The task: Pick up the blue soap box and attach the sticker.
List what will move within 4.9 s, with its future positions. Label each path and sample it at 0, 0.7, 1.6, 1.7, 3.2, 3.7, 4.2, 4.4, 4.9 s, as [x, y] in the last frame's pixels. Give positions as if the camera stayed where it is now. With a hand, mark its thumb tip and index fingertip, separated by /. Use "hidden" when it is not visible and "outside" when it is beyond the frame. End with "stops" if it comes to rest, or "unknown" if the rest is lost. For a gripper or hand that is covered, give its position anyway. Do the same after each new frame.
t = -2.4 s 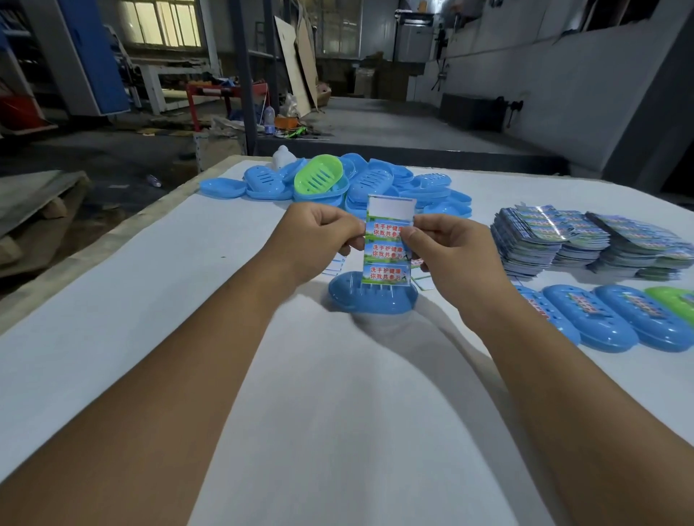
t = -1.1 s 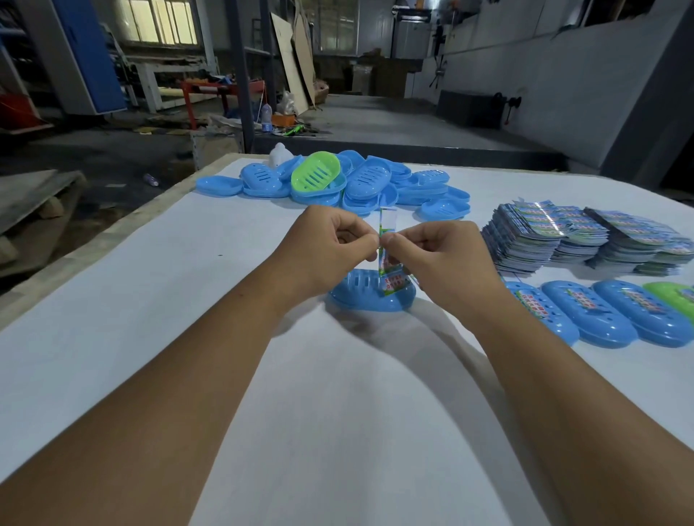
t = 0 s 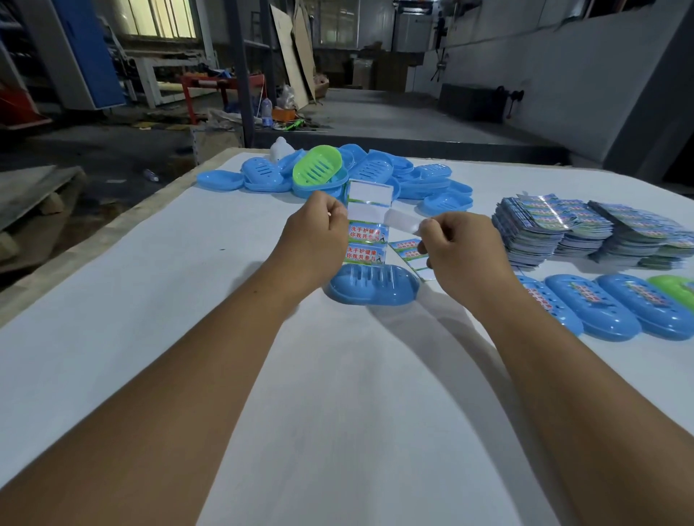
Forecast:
sticker backing sheet: [367, 223] [319, 250] [298, 238] [298, 238] [298, 238] [298, 238] [298, 238] [298, 238] hidden
small colorful sticker: [403, 221] [405, 236] [396, 232] [390, 231] [373, 273] [375, 274] [375, 275] [374, 274] [374, 280]
small colorful sticker: [363, 254] [315, 264] hidden hidden hidden hidden hidden hidden hidden
left hand: [337, 200]/[339, 216] [293, 224]/[290, 229] [396, 233]/[394, 244] [393, 233]/[387, 240] [369, 273]/[354, 273] [362, 266]/[337, 267] [367, 262]/[347, 261] [369, 259]/[341, 250] [329, 237]/[321, 240]
right hand: [433, 224]/[425, 249] [434, 233]/[434, 256] [406, 230]/[407, 259] [404, 231]/[396, 257] [385, 267]/[400, 286] [385, 268]/[405, 286] [379, 258]/[418, 263] [378, 258]/[419, 267] [349, 286]/[342, 256]

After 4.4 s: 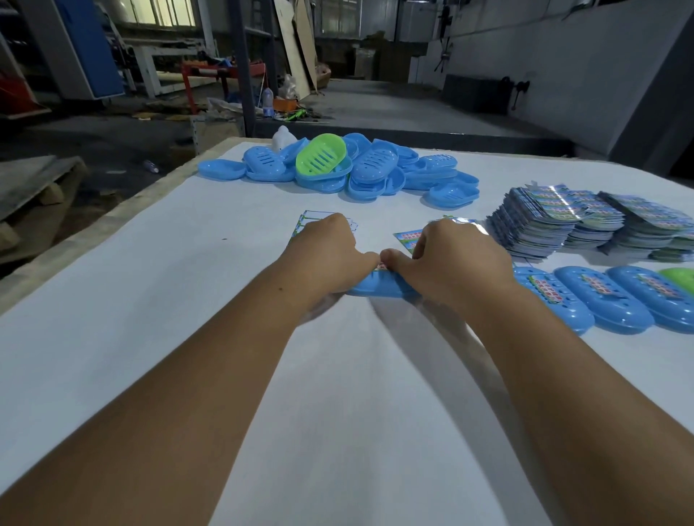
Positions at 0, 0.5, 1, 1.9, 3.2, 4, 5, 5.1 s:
blue slotted soap box: [381, 279] [375, 276] [490, 312] [560, 298] stops
blue slotted soap box: [374, 165] [374, 165] [374, 165] [374, 165] [390, 207] [379, 271] stops
sticker backing sheet: [307, 224] hidden hidden hidden hidden [313, 233] [396, 199] [400, 200]
small colorful sticker: [381, 265] [381, 270] hidden hidden [553, 289] stops
left hand: [375, 250]/[346, 240] [333, 226]/[325, 230] [345, 235]/[330, 239] [325, 216]/[323, 220] [347, 202]/[359, 209] [324, 257]/[291, 236] [367, 211]/[371, 224] [359, 214]/[366, 233]
right hand: [384, 248]/[425, 258] [355, 277]/[348, 245] [445, 282]/[482, 282] [415, 264]/[408, 253] [395, 236]/[415, 183] [374, 286]/[381, 247] [409, 220]/[410, 216] [413, 218]/[412, 214]

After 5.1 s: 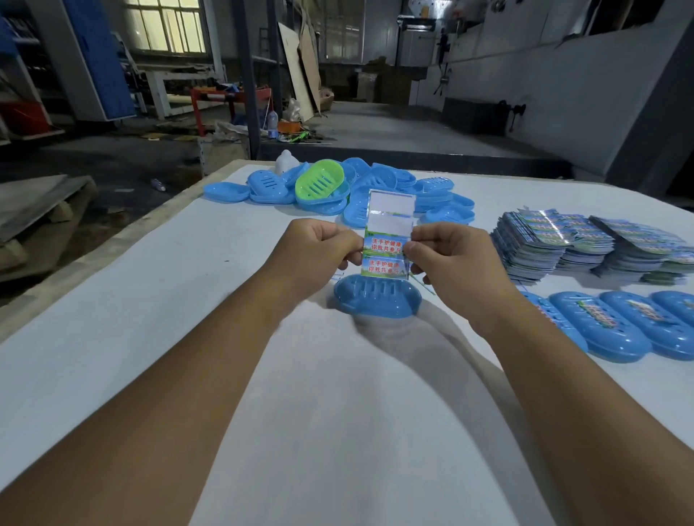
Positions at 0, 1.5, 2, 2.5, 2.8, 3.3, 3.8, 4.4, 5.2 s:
sticker backing sheet: [387, 234] [389, 241] [361, 239] [312, 262] hidden hidden hidden hidden hidden
small colorful sticker: [385, 246] [398, 252] [419, 243] [401, 249] [392, 256] [384, 247] [389, 245] [389, 257] [377, 284]
small colorful sticker: [384, 266] [388, 272] [359, 266] [312, 285] hidden hidden hidden hidden hidden
left hand: [355, 239]/[361, 257] [364, 253]/[368, 262] [336, 239]/[333, 254] [294, 257]/[279, 258] [387, 242]/[384, 257] [385, 236]/[382, 246] [378, 230]/[377, 248] [383, 248]/[375, 259] [355, 276]/[347, 289]
right hand: [407, 243]/[405, 239] [418, 247]/[414, 267] [445, 244]/[437, 260] [427, 246]/[424, 266] [409, 249]/[412, 268] [394, 240]/[387, 262] [404, 242]/[407, 263] [401, 252]/[410, 274] [389, 281]/[404, 297]

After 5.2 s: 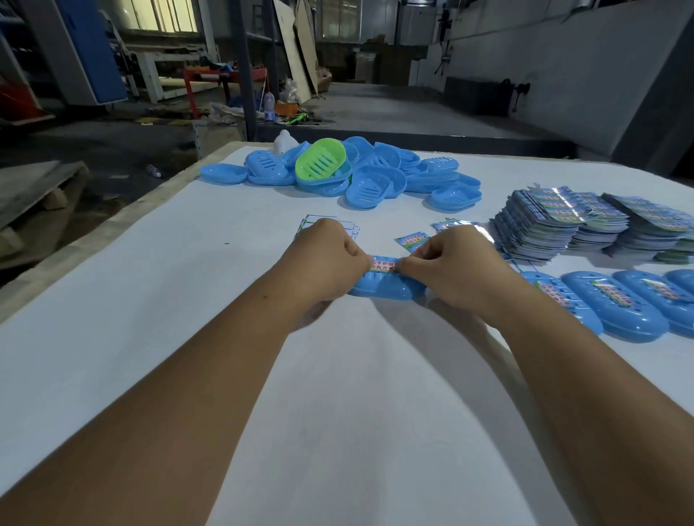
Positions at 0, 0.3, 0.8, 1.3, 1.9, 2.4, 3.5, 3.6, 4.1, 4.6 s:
blue slotted soap box: [383, 279] [384, 280] [385, 281] [385, 278] [441, 295] [514, 318] [559, 305] stops
blue slotted soap box: [367, 191] [367, 191] [367, 191] [367, 191] [367, 191] [367, 191] [375, 183] [373, 182] [398, 180] [393, 249]
small colorful sticker: [383, 265] [386, 266] [384, 265] [384, 266] hidden hidden [552, 295] stops
left hand: [360, 257]/[351, 270] [359, 259]/[355, 269] [382, 250]/[354, 242] [373, 239]/[355, 249] [361, 229]/[347, 243] [361, 234]/[347, 248] [368, 199]/[357, 194] [366, 201]/[357, 198] [380, 179]/[376, 185] [356, 227]/[365, 235]
right hand: [396, 262]/[411, 278] [395, 263]/[415, 281] [386, 256]/[434, 281] [392, 247]/[417, 260] [404, 285]/[422, 264] [470, 287]/[475, 271] [423, 261]/[403, 250] [422, 261]/[403, 247] [422, 245]/[418, 213] [381, 269]/[389, 223]

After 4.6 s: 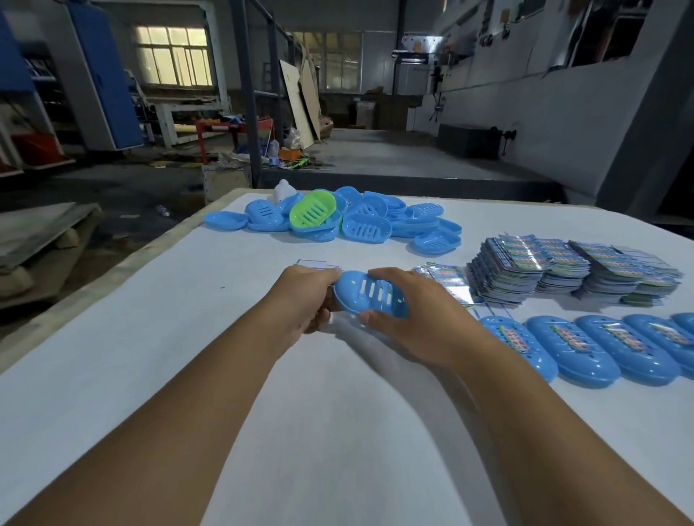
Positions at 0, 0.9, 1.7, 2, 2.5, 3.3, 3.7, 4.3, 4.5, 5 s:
blue slotted soap box: [370, 295] [365, 317] [369, 321] stops
sticker backing sheet: [299, 278] [299, 282] [371, 258] [371, 261] [370, 258] [379, 256] [381, 256] [386, 256] [377, 244] [372, 243]
small colorful sticker: hidden [304, 311] [374, 285] [375, 286] [372, 283] hidden hidden hidden hidden hidden
left hand: [339, 273]/[348, 281] [311, 298]/[291, 276] [350, 266]/[352, 258] [351, 281]/[353, 261] [362, 285]/[356, 257] [367, 279]/[359, 270] [369, 278]/[365, 270] [374, 279]/[370, 269] [370, 275]/[371, 262] [372, 273]/[374, 258]
right hand: [360, 313]/[368, 270] [354, 336]/[366, 292] [392, 274]/[388, 266] [395, 274]/[392, 263] [368, 284]/[378, 297] [375, 282]/[383, 302] [375, 279]/[371, 297] [384, 279]/[378, 296] [387, 280]/[377, 294] [384, 278]/[373, 283]

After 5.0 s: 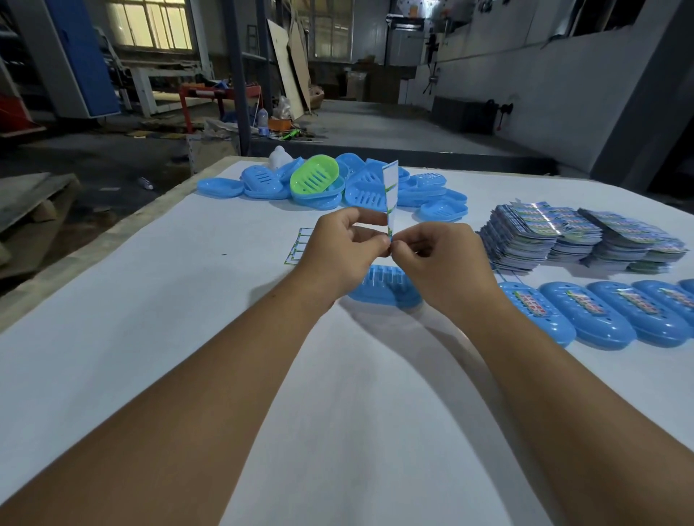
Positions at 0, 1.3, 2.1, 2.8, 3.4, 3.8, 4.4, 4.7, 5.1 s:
sticker backing sheet: [390, 202] [397, 210] [403, 210] [398, 211] [396, 215] [388, 212] [401, 209] stops
small colorful sticker: hidden hidden hidden hidden hidden [382, 244] [371, 232] [361, 230] [361, 233]
left hand: [386, 236]/[389, 220] [381, 236]/[383, 222] [390, 223]/[389, 230] [391, 238]/[387, 246] [390, 246]/[384, 257] [380, 240]/[371, 256] [355, 231]/[361, 245] [336, 224]/[341, 244] [331, 216]/[326, 222]
right hand: [399, 242]/[387, 248] [397, 246]/[394, 262] [400, 227]/[388, 238] [397, 234]/[388, 245] [394, 242]/[385, 256] [402, 241]/[391, 257] [422, 236]/[414, 256] [430, 237]/[423, 257] [428, 225]/[423, 237]

